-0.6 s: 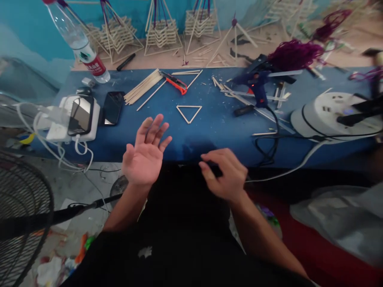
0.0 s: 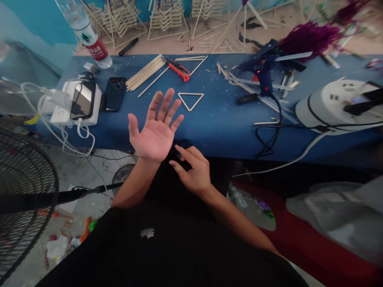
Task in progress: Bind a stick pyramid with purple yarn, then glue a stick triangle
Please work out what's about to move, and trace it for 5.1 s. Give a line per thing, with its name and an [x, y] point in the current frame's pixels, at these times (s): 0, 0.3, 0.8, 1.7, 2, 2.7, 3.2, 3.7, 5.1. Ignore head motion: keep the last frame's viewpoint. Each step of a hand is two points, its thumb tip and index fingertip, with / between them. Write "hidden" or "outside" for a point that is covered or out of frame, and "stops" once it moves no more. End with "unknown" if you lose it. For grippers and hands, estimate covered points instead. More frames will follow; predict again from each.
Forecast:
wooden stick triangle: [191, 100] [191, 100] [191, 100] [191, 100] [191, 100] [191, 100] [187, 103] [180, 107] [182, 109]
left hand: [126, 106]/[163, 93] [122, 101]/[159, 87] [109, 102]/[149, 84] [94, 115]/[128, 91] [123, 112]/[152, 105] [192, 120]/[180, 89] [194, 121]/[166, 77] [184, 112]/[161, 76] [182, 116]/[176, 84]
right hand: [172, 159]/[173, 146] [186, 149]/[180, 150] [187, 154]/[188, 146] [269, 203]/[267, 206] [249, 187]/[248, 193] [202, 110]/[201, 83] [196, 111]/[194, 90] [189, 116]/[187, 98] [191, 116]/[186, 103]

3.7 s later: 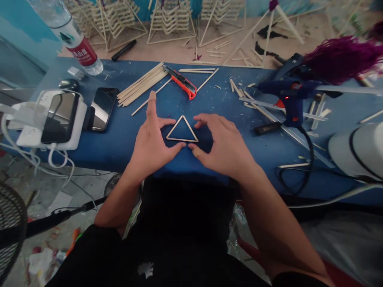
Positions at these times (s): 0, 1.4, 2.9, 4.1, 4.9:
wooden stick triangle: [183, 132] [185, 135] [186, 136] [186, 143] [189, 144]
left hand: [187, 142]/[159, 94] [184, 144]/[179, 106] [179, 142]/[181, 100] [182, 155]/[174, 124] [183, 151]/[180, 123]
right hand: [193, 144]/[192, 122] [195, 145]/[190, 130] [209, 155]/[209, 135] [197, 152]/[195, 133] [195, 152]/[195, 133]

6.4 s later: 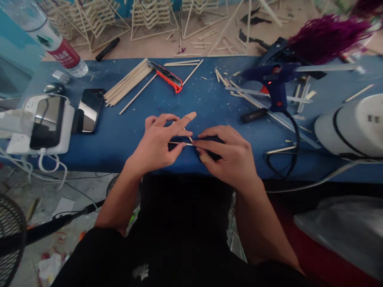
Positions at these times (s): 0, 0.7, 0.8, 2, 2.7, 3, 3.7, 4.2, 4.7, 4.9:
wooden stick triangle: [181, 137] [181, 138] [181, 137] [175, 135] [179, 139] [178, 139] [173, 133] [173, 132] [169, 131] [169, 131]
black smartphone: [90, 110] [90, 110] [90, 110] [90, 110] [90, 110] [90, 110] [90, 110] [90, 110] [95, 103] [96, 103]
left hand: [183, 141]/[194, 114] [183, 141]/[193, 113] [183, 141]/[193, 112] [160, 143]/[159, 116] [155, 141]/[164, 130] [157, 145]/[172, 132] [174, 148]/[173, 117] [174, 145]/[173, 117] [109, 107]/[101, 84] [105, 106]/[94, 88]
right hand: [200, 146]/[190, 146] [200, 146]/[188, 147] [200, 146]/[188, 147] [199, 146]/[191, 140] [195, 153]/[190, 152] [194, 153]/[188, 152] [199, 145]/[190, 136] [198, 140]/[191, 126] stops

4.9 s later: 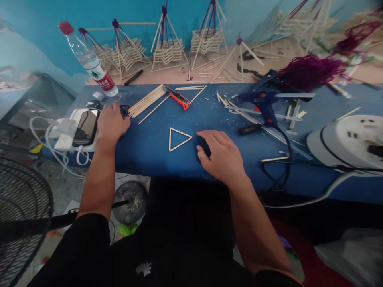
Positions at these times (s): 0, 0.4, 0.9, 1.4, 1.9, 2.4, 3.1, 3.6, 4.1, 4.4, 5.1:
black smartphone: [121, 115] [120, 115] [121, 122] [119, 128] stops
left hand: [128, 117]/[121, 103] [132, 113]/[115, 95] [127, 128]/[111, 104] [117, 155]/[109, 139] [124, 131]/[119, 105] [116, 143]/[116, 121] [107, 129]/[108, 107] [103, 148]/[109, 131] unknown

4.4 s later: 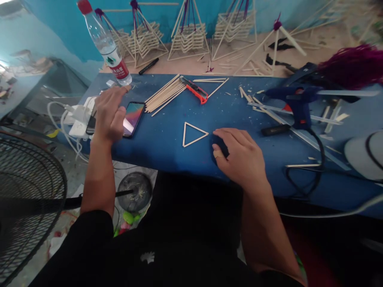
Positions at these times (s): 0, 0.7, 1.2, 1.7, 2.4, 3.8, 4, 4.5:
left hand: [126, 107]/[130, 89] [128, 140]/[120, 122] [133, 143]/[128, 125] [131, 133]/[127, 114] [139, 125]/[138, 104] [134, 126]/[137, 116] [128, 129]/[130, 117] [181, 153]/[173, 128]

